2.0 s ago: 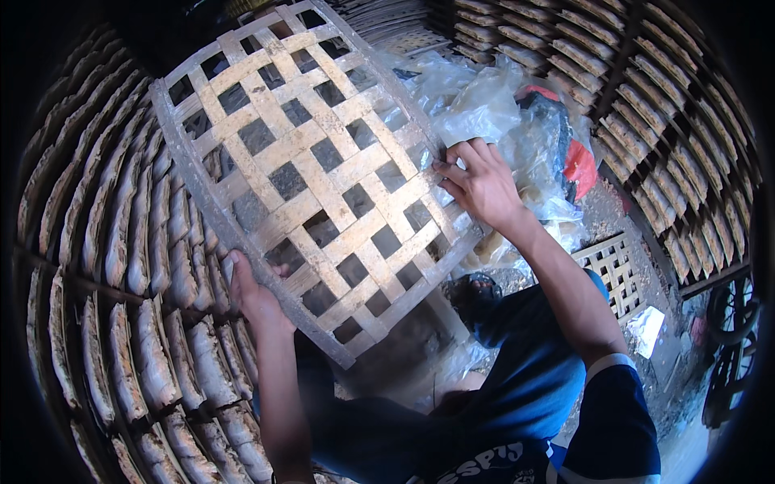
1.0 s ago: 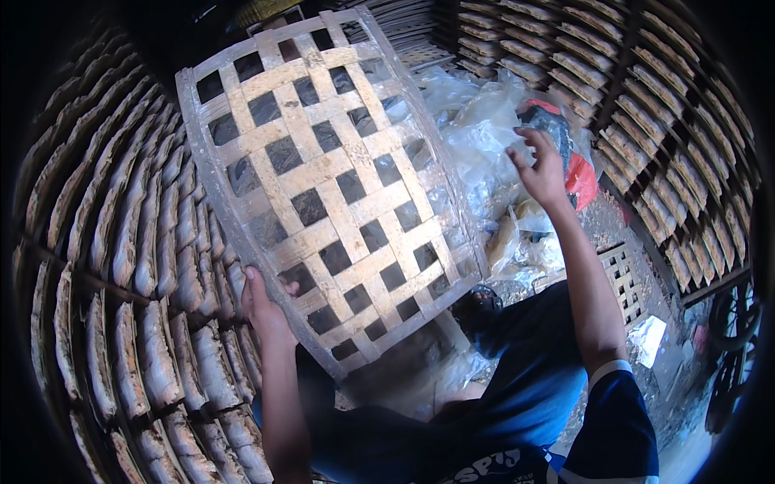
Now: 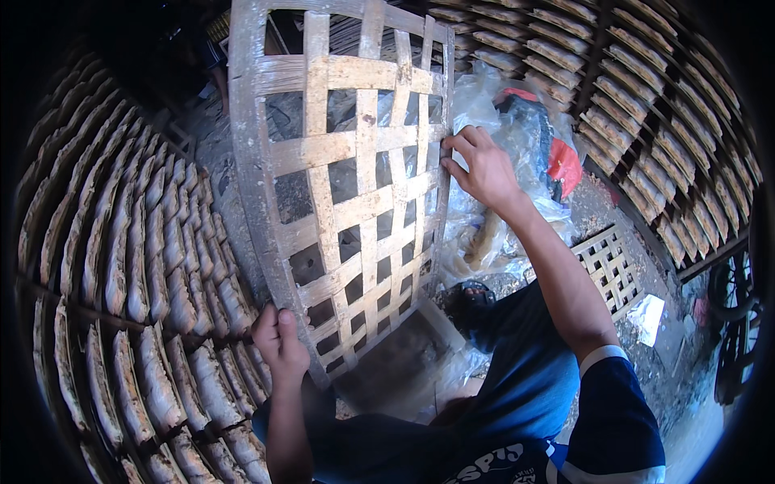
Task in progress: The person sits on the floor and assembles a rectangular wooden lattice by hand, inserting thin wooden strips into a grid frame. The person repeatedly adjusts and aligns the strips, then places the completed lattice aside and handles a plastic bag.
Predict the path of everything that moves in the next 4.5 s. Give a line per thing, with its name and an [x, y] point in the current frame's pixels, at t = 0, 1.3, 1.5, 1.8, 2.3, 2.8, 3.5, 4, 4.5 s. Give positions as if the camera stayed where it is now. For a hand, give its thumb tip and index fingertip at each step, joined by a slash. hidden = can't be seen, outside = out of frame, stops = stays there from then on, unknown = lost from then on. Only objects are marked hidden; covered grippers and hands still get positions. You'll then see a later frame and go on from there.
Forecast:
woven bamboo lattice tray: [357, 188] [334, 200] [343, 196] [348, 200] [350, 208] [332, 211] [323, 206] [324, 203] [337, 205]
left hand: [280, 309]/[293, 300] [258, 312]/[277, 307] [263, 311]/[281, 308] [274, 323]/[288, 317] [287, 328]/[298, 320] [275, 330]/[287, 327] [251, 319]/[270, 316] [237, 313]/[261, 305] [257, 290]/[278, 295]
right hand: [452, 159]/[452, 149] [467, 158]/[475, 139] [439, 159]/[446, 134] [432, 157]/[440, 138] [420, 164]/[426, 155] [408, 172]/[410, 159] [474, 130]/[473, 131] [445, 172]/[454, 148] [433, 160]/[432, 171]

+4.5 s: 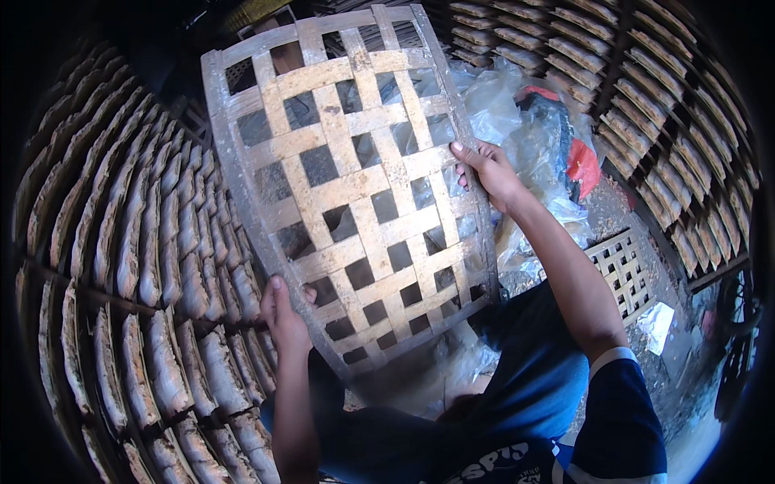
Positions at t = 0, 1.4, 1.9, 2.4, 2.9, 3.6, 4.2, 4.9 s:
woven bamboo lattice tray: [357, 188] [362, 315] [378, 309] [387, 311] [389, 305] [405, 307] stops
translucent plastic sheet: hidden [519, 213] [519, 213] [519, 213] [514, 215] [521, 162] [601, 151] [566, 141]
left hand: [273, 274]/[295, 280] [342, 356]/[336, 364] [366, 341]/[359, 340] [388, 350]/[381, 321] [409, 356]/[395, 321] [412, 309]/[398, 285] [515, 131]/[506, 130] [502, 127]/[498, 128]
right hand: [455, 144]/[453, 156] [420, 278]/[423, 259] [420, 209]/[413, 198] [504, 171]/[503, 157] [523, 223]/[521, 201] [541, 154]/[541, 151] [588, 135]/[587, 130] [540, 124]/[540, 111]

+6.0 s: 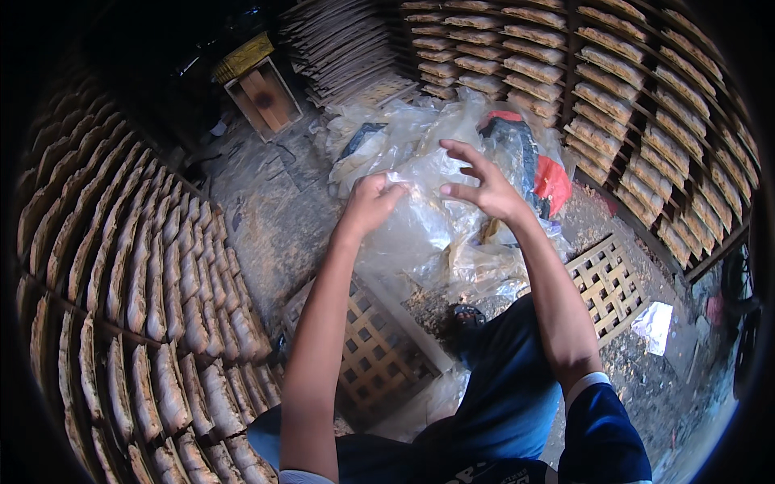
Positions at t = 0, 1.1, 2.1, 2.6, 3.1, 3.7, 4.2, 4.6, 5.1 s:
translucent plastic sheet: [409, 220] [443, 206] [436, 206] [450, 200] [460, 217] [470, 218] [492, 212] [470, 219] [462, 230]
left hand: [403, 185]/[406, 186] [424, 153]/[417, 160] [431, 204]/[424, 198] [416, 213]/[412, 197] [441, 217]/[437, 212] [455, 225]/[445, 208] [403, 280]/[390, 255] [445, 165]/[438, 149] [434, 196]/[428, 185]
right hand: [440, 186]/[445, 146] [512, 199]/[513, 173] [458, 186]/[459, 184] [494, 161]/[497, 160] [499, 157]/[501, 158] [497, 153]/[501, 154] [536, 139]/[537, 140] [463, 188]/[470, 176] [457, 203]/[463, 196]

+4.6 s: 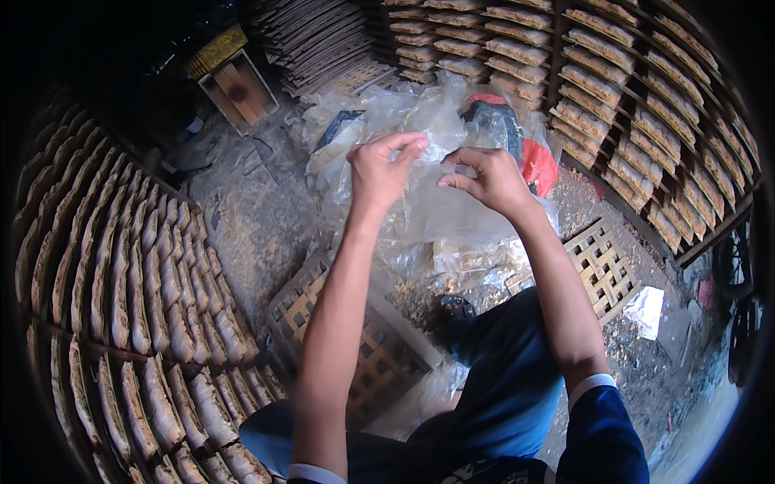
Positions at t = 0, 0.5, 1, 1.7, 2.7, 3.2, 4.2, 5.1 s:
translucent plastic sheet: [454, 212] [445, 224] [412, 216] [343, 221] [417, 215] [333, 184] [349, 250] [279, 314]
left hand: [424, 155]/[416, 138] [414, 188]/[407, 177] [311, 180]/[309, 176] [264, 146]/[265, 142] [385, 151]/[378, 144] [288, 109]/[281, 99] [306, 158]/[299, 151] [193, 245]/[189, 238]
right hand: [445, 178]/[452, 165] [439, 195]/[445, 186] [478, 177]/[478, 174] [404, 277]/[390, 190] [440, 188]/[440, 188] [448, 208]/[454, 166] [451, 219]/[453, 162] [449, 196]/[449, 158]

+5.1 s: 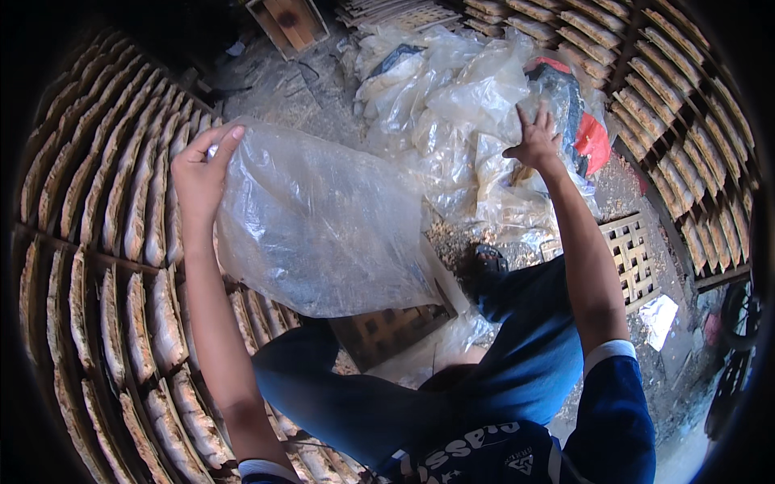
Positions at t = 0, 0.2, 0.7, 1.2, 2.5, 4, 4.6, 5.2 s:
woven bamboo lattice tray: [615, 264] [615, 264] [615, 264] [615, 264] [615, 264] [615, 264] [599, 275] [610, 276]
translucent plastic sheet: [325, 224] [324, 248] [310, 250] [292, 263] [374, 267] stops
left hand: [241, 135]/[237, 130] [237, 179]/[233, 173] [240, 204]/[239, 199] [256, 229]/[255, 217] [310, 187]/[292, 180] [312, 286]/[305, 289] [282, 281]/[279, 270] [320, 277]/[314, 264]
right hand: [513, 145]/[519, 109] [490, 150]/[483, 111] [493, 148]/[482, 87] [360, 243]/[342, 186] [448, 298]/[447, 294] [615, 235]/[618, 225] [546, 332]/[564, 317] [559, 322]/[567, 318]

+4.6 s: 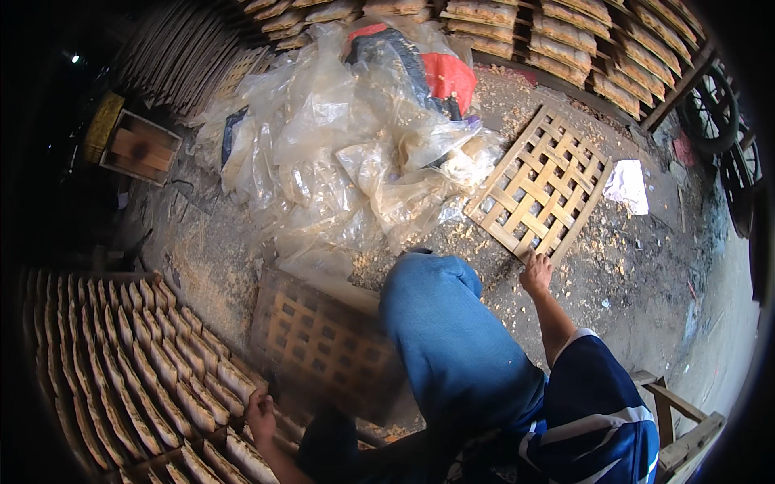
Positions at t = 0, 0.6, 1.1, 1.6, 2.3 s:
woven bamboo lattice tray: [540, 188] [552, 178] [533, 140] [564, 102] [219, 150]
left hand: [269, 399]/[262, 390] [290, 379]/[280, 371] [264, 365]/[251, 355] [255, 369]/[239, 357] [260, 335]/[226, 326]
right hand: [526, 275]/[533, 250] [534, 252]/[539, 243] [577, 190]/[581, 182] [630, 24]/[635, 24] unknown

